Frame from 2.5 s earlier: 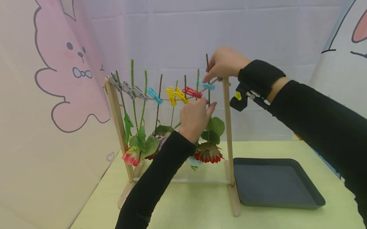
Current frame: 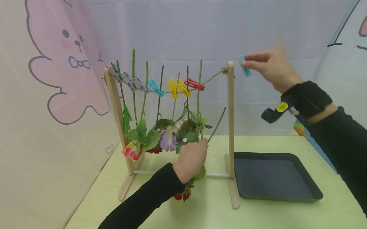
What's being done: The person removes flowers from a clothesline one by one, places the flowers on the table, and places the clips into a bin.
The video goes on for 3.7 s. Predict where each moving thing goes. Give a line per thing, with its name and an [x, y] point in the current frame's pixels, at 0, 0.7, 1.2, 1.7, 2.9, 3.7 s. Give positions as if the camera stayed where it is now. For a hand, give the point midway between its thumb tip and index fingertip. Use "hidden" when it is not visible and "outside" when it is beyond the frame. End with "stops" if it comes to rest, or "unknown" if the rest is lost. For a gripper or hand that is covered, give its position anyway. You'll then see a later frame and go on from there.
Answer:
red flower with dark stem: [190, 178] [167, 174] [166, 179] [166, 177] [165, 178] hidden
light blue clothespin: [245, 66] [251, 155] [262, 173] [262, 172] [265, 175] [265, 175]
left hand: [204, 147] [193, 180] [193, 184] [191, 184] [196, 182] [206, 155]
right hand: [239, 63] [248, 156] [261, 175] [261, 174] [255, 161] [240, 75]

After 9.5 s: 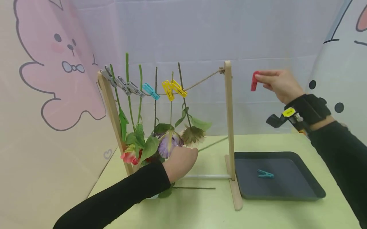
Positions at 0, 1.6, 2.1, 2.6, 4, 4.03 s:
pale blue flower with green stem: [161, 191] [166, 170] [167, 170] [169, 170] stops
red clothespin: [255, 81] [281, 181] [282, 184] stops
left hand: [189, 158] [195, 181] unknown
right hand: [251, 76] [277, 182] [276, 183] [274, 181] [257, 122] [256, 119]

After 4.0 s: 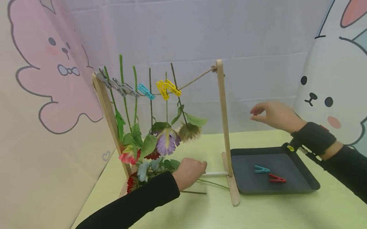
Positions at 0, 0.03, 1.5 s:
left hand: [200, 171] [200, 170] [181, 100]
right hand: [251, 118] [249, 115] [167, 83]

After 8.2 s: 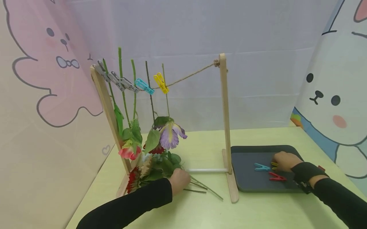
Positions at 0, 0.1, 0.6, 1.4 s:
left hand: [182, 180] [182, 180] [181, 179] [170, 132]
right hand: [275, 169] [275, 169] [269, 150] [231, 21]

